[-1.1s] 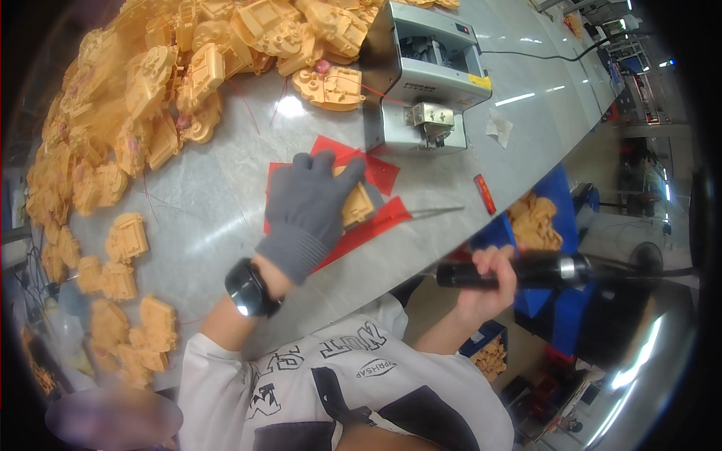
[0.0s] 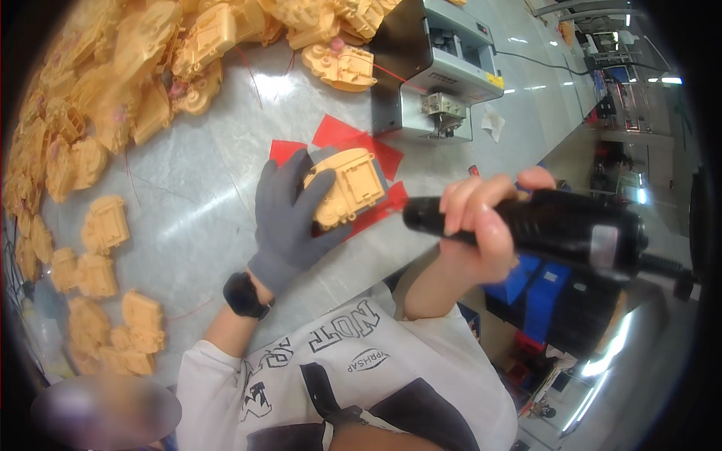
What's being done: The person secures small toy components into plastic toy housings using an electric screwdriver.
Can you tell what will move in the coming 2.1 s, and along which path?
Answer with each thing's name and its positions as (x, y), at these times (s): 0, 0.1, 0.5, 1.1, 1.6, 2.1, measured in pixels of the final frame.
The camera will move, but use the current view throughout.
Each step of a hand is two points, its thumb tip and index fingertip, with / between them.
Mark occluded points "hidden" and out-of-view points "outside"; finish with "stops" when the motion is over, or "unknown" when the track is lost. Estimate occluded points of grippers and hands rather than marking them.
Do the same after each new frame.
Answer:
black electric screwdriver: (530, 228) (519, 228) (499, 209) (486, 204) (541, 110) (460, 267)
right hand: (489, 213)/(532, 159) (466, 216)/(516, 162) (441, 194)/(492, 154) (423, 194)/(472, 157) (517, 88)/(541, 78) (412, 268)/(476, 216)

